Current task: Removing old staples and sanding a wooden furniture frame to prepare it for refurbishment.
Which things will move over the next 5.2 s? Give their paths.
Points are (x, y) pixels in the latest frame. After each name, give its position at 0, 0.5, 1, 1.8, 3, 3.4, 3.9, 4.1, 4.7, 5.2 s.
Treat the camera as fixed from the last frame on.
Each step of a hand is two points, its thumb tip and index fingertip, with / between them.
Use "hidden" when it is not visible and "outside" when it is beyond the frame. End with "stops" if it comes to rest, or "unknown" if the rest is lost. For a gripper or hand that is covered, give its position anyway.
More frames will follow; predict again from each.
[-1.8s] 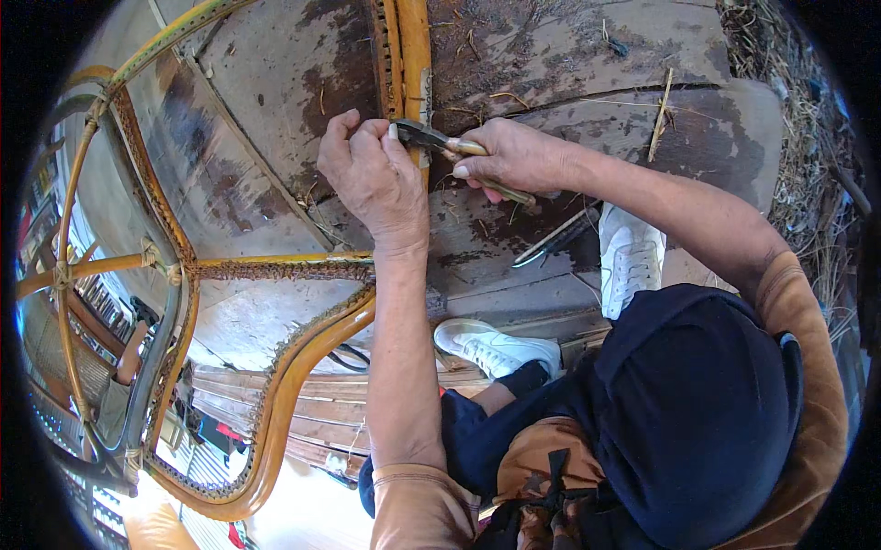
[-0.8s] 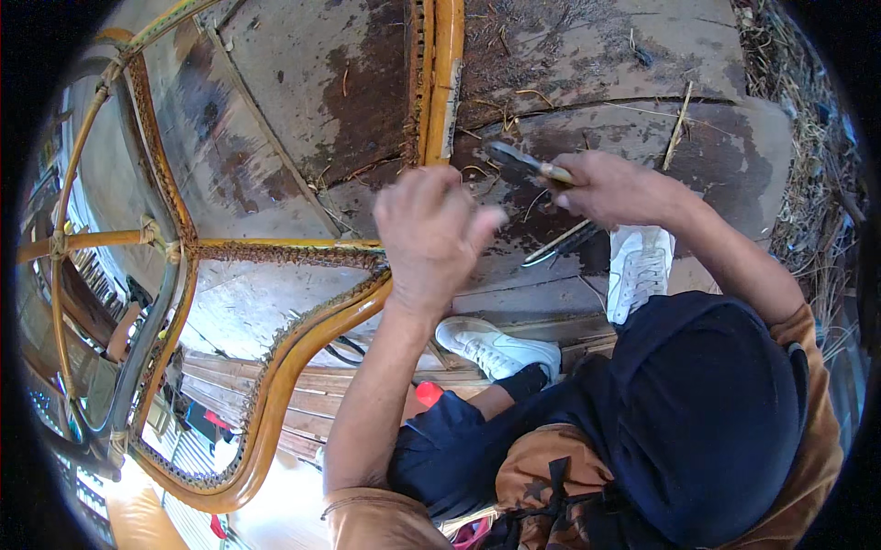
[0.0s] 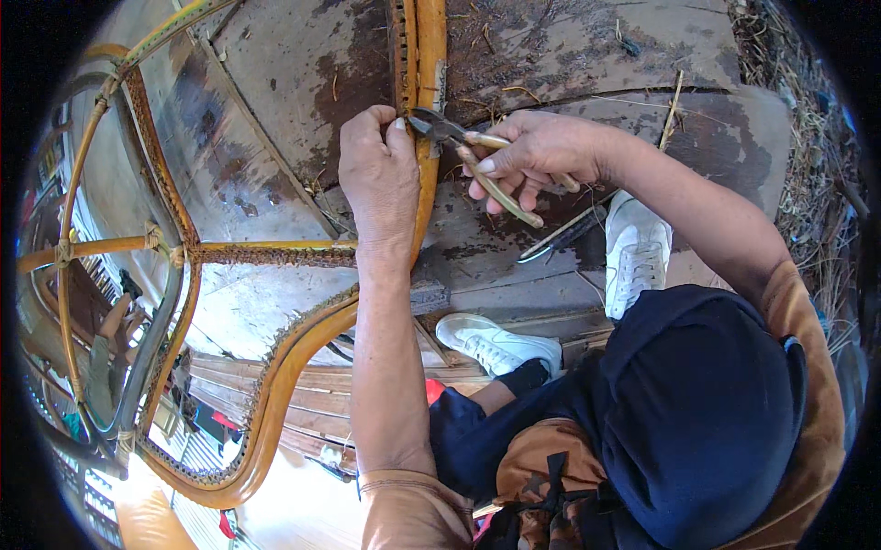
cutting pliers with yellowish handles: (471, 148) (463, 145) (446, 161) (477, 162) (460, 159) (458, 153) (451, 155) (472, 166) (483, 176) (458, 165)
left hand: (394, 121)/(388, 114) (399, 129)/(394, 124) (376, 139)/(377, 130) (384, 132)/(385, 129) (402, 135)/(399, 129) (404, 138)/(399, 134) (404, 145)/(398, 142) (421, 159)/(413, 156) (404, 151)/(393, 140) (401, 145)/(398, 139)
right hand: (481, 170)/(474, 175) (460, 167)/(464, 174) (467, 176)/(478, 168) (490, 191)/(477, 187) (455, 180)/(465, 188) (463, 177)/(478, 177) (464, 178)/(465, 161) (492, 193)/(490, 172) (505, 209)/(487, 202) (470, 193)/(462, 195)

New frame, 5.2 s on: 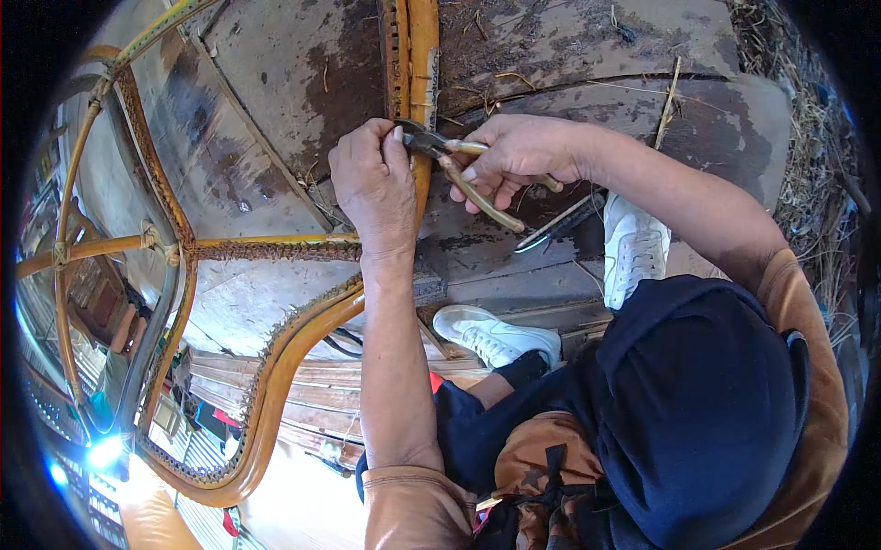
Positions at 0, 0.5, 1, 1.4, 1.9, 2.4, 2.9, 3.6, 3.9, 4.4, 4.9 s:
cutting pliers with yellowish handles: (452, 154) (455, 152) (462, 155) (551, 175) (523, 53) (488, 27) (516, 137) (500, 104) (504, 105) (512, 128) (475, 125)
curved wooden chair frame: (282, 247) (285, 248) (284, 248) (273, 251) (274, 231) stops
left hand: (393, 135)/(390, 129) (394, 136)/(390, 133) (412, 157)/(399, 155) (432, 171)/(385, 149) (454, 116)/(392, 100) (416, 96)/(406, 91) (415, 113)/(399, 102) (430, 74)/(415, 39) (430, 104)/(416, 85) (365, 98)/(355, 88) (407, 102)/(400, 96)
right hand: (464, 182)/(456, 184) (455, 177)/(466, 179) (477, 177)/(477, 158) (546, 191)/(542, 190) (520, 82)/(516, 79) (483, 47)/(501, 70) (521, 158)/(511, 152) (509, 128)/(497, 127) (512, 129)/(500, 126) (527, 158)/(508, 151) (499, 153)/(477, 149)

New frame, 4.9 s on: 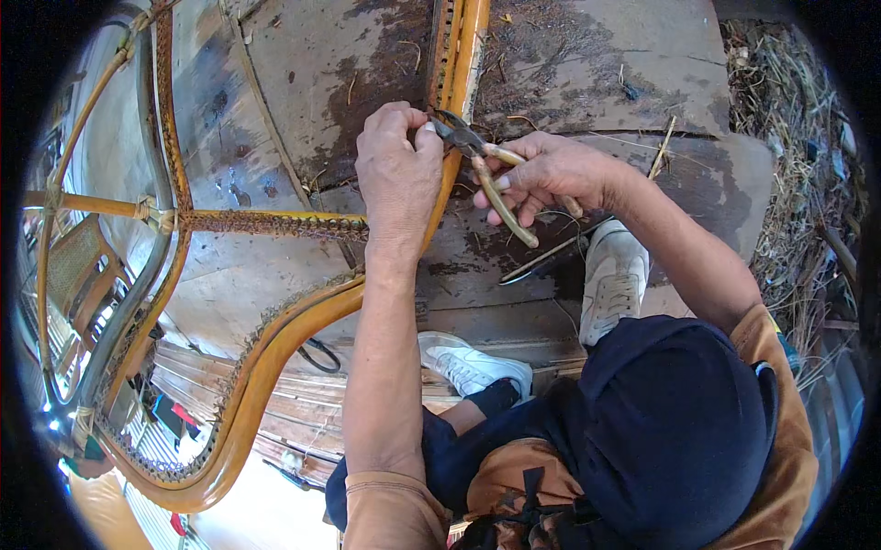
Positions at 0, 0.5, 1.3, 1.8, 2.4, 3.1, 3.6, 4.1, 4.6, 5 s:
cutting pliers with yellowish handles: (482, 158) (501, 152) (488, 159) (490, 149) (486, 141) (475, 142) (486, 161) (486, 159) (515, 190) (508, 183)
curved wooden chair frame: (277, 224) (283, 224) (285, 224) (286, 221) (294, 221) (289, 221) (288, 227) stops
left hand: (423, 127)/(418, 120) (425, 140)/(417, 127) (427, 124)/(419, 105) (423, 118)/(421, 109) (429, 115)/(423, 108) (432, 132)/(425, 120) (430, 138)/(425, 134) (431, 137)/(427, 130) (447, 178)/(436, 177) (432, 155)/(418, 140)
right hand: (500, 187)/(479, 181) (513, 178)/(492, 175) (510, 187)/(484, 178) (511, 174)/(486, 167) (482, 163)/(493, 171) (486, 166)/(501, 165) (494, 185)/(490, 185) (485, 182)/(496, 193) (535, 205)/(540, 198) (523, 215)/(513, 208)

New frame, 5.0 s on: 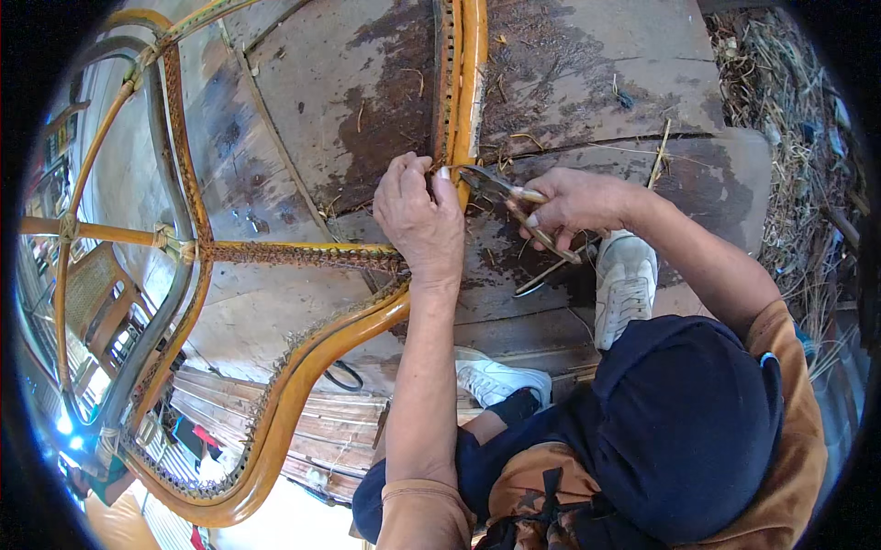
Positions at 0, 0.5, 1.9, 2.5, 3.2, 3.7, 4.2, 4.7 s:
cutting pliers with yellowish handles: (516, 199) (497, 183) (485, 178) (541, 206) (558, 219) (575, 234) (517, 199) (494, 197)
left hand: (442, 178)/(428, 164) (435, 173)/(431, 161) (438, 172)/(431, 166) (462, 182)/(443, 164) (407, 186)/(398, 168) (498, 176)/(468, 148) (449, 187)/(422, 167) (434, 180)/(428, 161)
right hand: (532, 229)/(523, 223) (511, 208)/(498, 205) (496, 204)/(511, 198) (550, 233)/(549, 222) (563, 189)/(562, 174) (591, 254)/(559, 241) (540, 226)/(522, 219) (512, 223)/(493, 217)

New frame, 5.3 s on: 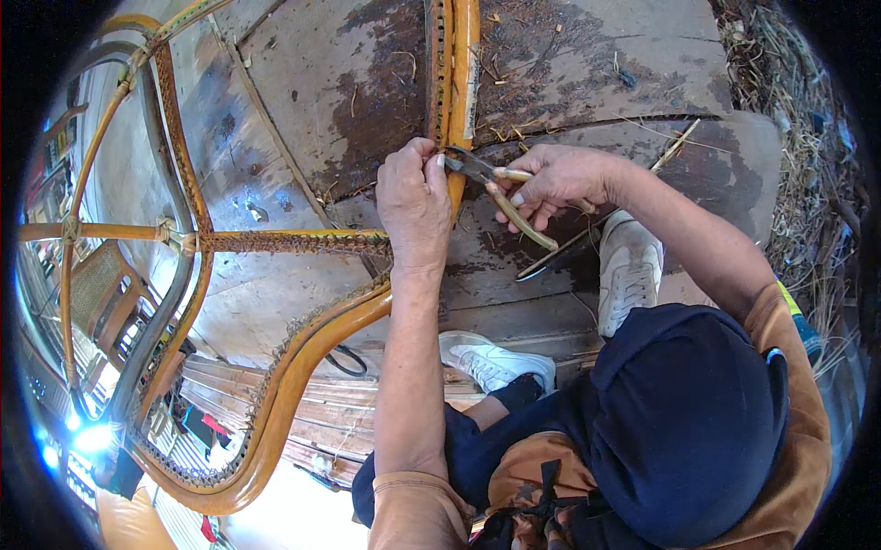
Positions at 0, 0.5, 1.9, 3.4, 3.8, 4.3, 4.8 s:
cutting pliers with yellowish handles: (496, 180) (492, 179) (526, 200) (482, 197) (478, 196) (544, 263) (513, 206)
left hand: (435, 159)/(431, 151) (434, 159)/(432, 150) (471, 251)/(476, 234) (431, 182)/(425, 177) (432, 195)/(426, 189) (497, 279)/(494, 258) (434, 186)/(420, 185)
right hand: (512, 205)/(494, 199) (492, 203)/(499, 206) (540, 233)/(536, 226) (481, 219)/(498, 227) (495, 216)/(500, 206) (568, 275)/(560, 264) (521, 229)/(513, 222)

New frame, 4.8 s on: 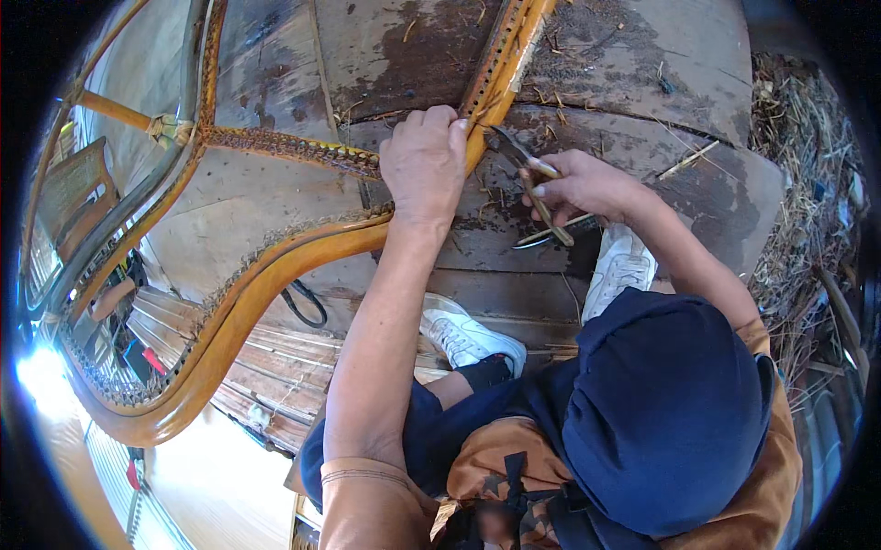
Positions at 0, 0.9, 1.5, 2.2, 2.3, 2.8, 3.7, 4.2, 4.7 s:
cutting pliers with yellowish handles: (531, 170) (513, 162) (507, 154) (503, 158) (498, 156) (533, 194) (498, 168) (498, 170) (488, 160)
left hand: (463, 126)/(450, 122) (458, 130)/(456, 124) (454, 134)/(451, 126) (456, 136)/(454, 127) (455, 138)/(453, 129) (466, 187)/(461, 165) (446, 143)/(445, 134) (451, 142)/(449, 132) (448, 150)/(445, 140)
right hand: (535, 193)/(526, 188) (530, 192)/(512, 186) (517, 180)/(515, 183) (499, 179)/(514, 187) (500, 179)/(515, 182) (556, 218)/(554, 204) (505, 194)/(494, 195) (490, 187)/(500, 199) (497, 187)/(505, 179)

